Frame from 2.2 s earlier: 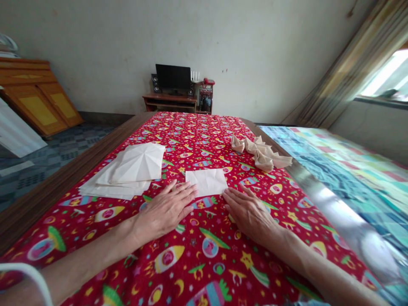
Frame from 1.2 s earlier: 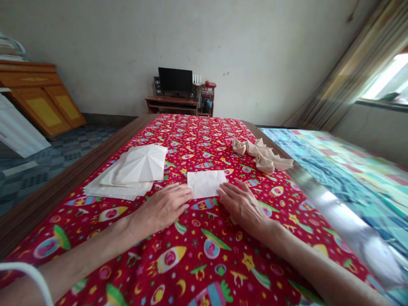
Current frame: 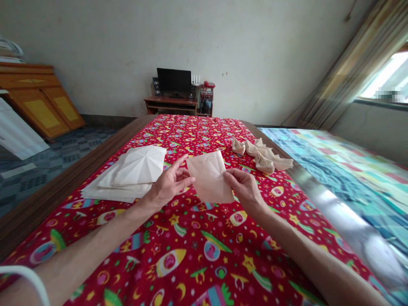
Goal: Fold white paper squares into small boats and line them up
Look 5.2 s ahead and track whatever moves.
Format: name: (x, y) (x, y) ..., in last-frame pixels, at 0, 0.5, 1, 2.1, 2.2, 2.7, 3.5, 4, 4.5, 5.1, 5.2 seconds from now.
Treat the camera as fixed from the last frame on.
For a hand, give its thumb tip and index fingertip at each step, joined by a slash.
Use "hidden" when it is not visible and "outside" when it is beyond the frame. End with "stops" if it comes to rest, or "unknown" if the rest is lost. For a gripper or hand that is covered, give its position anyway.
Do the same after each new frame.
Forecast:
white paper square: (209, 177) (206, 191) (208, 190) (205, 181) stops
left hand: (196, 178)/(189, 156) (191, 184)/(191, 161) (200, 207)/(210, 190) (195, 181)/(192, 159) (194, 180)/(192, 158) (194, 176)/(194, 162) (209, 203)/(215, 189) (210, 203)/(215, 190) (207, 203)/(213, 189) (207, 199)/(211, 188) (209, 196)/(212, 185)
right hand: (223, 174)/(221, 181) (221, 188)/(218, 177) (222, 188)/(219, 183) (218, 184)/(221, 186) (219, 184)/(222, 186) (219, 183)/(223, 188) (220, 181)/(223, 188) (219, 182)/(221, 184) (217, 209)/(213, 191) (215, 196)/(214, 197) (215, 193)/(214, 193)

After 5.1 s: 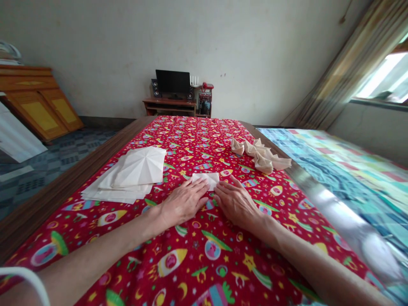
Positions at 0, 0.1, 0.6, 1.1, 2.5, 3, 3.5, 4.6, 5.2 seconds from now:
left hand: (208, 199)/(211, 188) (209, 196)/(212, 186) (199, 188)/(202, 177) (196, 185)/(198, 171) (203, 196)/(198, 201) (203, 196)/(196, 201) (202, 194)/(196, 200) stops
right hand: (215, 195)/(214, 197) (215, 192)/(214, 193) (217, 180)/(216, 176) (217, 184)/(220, 186) (226, 210)/(219, 208) (225, 211)/(217, 203) stops

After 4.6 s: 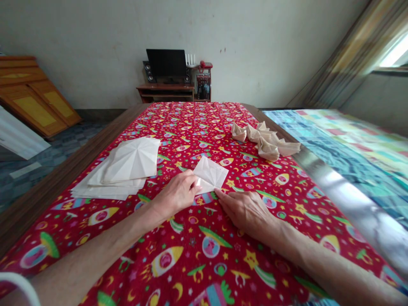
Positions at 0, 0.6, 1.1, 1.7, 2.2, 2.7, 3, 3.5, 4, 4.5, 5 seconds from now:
white paper square: (208, 175) (208, 175) (208, 176) (209, 173) (207, 175) (205, 178) (204, 178) (206, 172) (209, 173) (203, 193) (200, 188)
left hand: (199, 185)/(194, 192) (198, 184)/(194, 191) (198, 185)/(193, 192) (205, 195)/(217, 189) (208, 209)/(217, 190) (183, 212)/(195, 196) (178, 208)/(190, 196) (197, 198)/(213, 191) (187, 178)/(196, 181) (184, 188)/(200, 185) (176, 206)/(198, 198)
right hand: (223, 201)/(216, 195) (224, 202)/(216, 192) (224, 201)/(218, 195) (224, 199)/(221, 197) (224, 200)/(222, 199) (224, 199)/(222, 199) (224, 199)/(222, 199) (231, 184)/(223, 176) (227, 177)/(218, 171) (216, 207)/(213, 207) (208, 210)/(206, 212)

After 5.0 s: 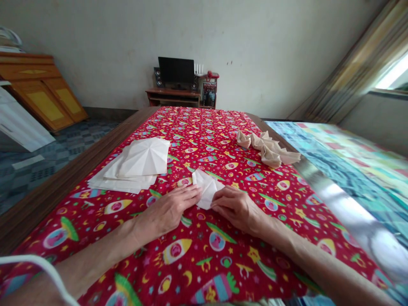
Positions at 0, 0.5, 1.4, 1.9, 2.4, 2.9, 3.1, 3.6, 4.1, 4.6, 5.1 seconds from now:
left hand: (184, 202)/(204, 197) (189, 202)/(203, 201) (187, 209)/(206, 203) (189, 210)/(208, 202) (190, 211)/(208, 203) (189, 211)/(207, 203) (189, 210)/(207, 202) (189, 204)/(208, 198) (199, 196)/(205, 194) (196, 201)/(204, 188) (199, 188)/(208, 169)
right hand: (215, 207)/(212, 210) (211, 191)/(217, 197) (211, 189)/(217, 193) (211, 189)/(217, 194) (211, 189)/(217, 192) (214, 225)/(208, 204) (227, 219)/(218, 204) (215, 210)/(211, 201) (215, 197)/(222, 200) (218, 195)/(223, 193) (221, 195)/(226, 189)

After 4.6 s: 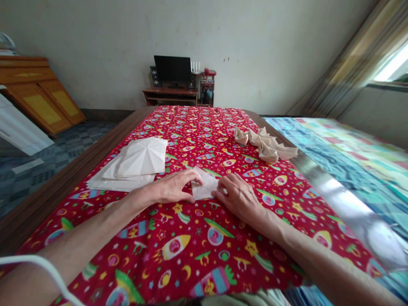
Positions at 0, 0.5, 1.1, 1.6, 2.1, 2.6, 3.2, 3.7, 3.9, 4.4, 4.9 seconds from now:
white paper square: (205, 184) (207, 185) (211, 182) (209, 183) (209, 182) (209, 182) (207, 176) (209, 182) stops
left hand: (194, 199)/(202, 186) (198, 185)/(206, 167) (204, 180)/(211, 167) (206, 177)/(207, 172) (198, 174)/(197, 177) (185, 180)/(199, 179) (218, 202)/(222, 183) (201, 198)/(206, 182) (193, 197)/(198, 182) (203, 178)/(201, 168) (203, 181)/(199, 180)
right hand: (216, 192)/(221, 190) (219, 192)/(224, 186) (226, 181)/(227, 184) (216, 180)/(220, 181) (224, 178)/(226, 184) (226, 187)/(225, 188) (220, 198)/(218, 183) (229, 202)/(221, 185) (232, 199)/(222, 189) (222, 182)/(223, 175) (222, 183)/(222, 167)

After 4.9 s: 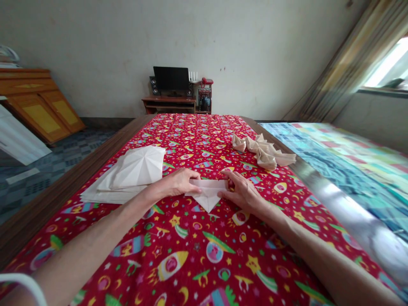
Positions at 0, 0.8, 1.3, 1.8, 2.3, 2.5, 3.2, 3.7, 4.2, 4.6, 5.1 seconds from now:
white paper square: (208, 193) (211, 186) (211, 185) (210, 184) (210, 184) (213, 184) (211, 182) (211, 185) (207, 183) (207, 183) (204, 180)
left hand: (201, 191)/(197, 189) (201, 192)/(201, 192) (199, 192)/(200, 193) (197, 183)/(192, 189) (199, 186)/(204, 177) (207, 194)/(216, 191) (213, 207)/(219, 191) (196, 202)/(202, 190) (187, 191)/(193, 182) (186, 191)/(192, 181) (190, 184)/(195, 171)
right hand: (221, 191)/(220, 175) (227, 191)/(226, 196) (222, 194)/(221, 196) (225, 187)/(228, 192) (224, 188)/(226, 186) (225, 188)/(226, 182) (230, 206)/(214, 191) (234, 210)/(219, 194) (215, 191)/(215, 189) (215, 190)/(216, 189) (215, 182)/(212, 181)

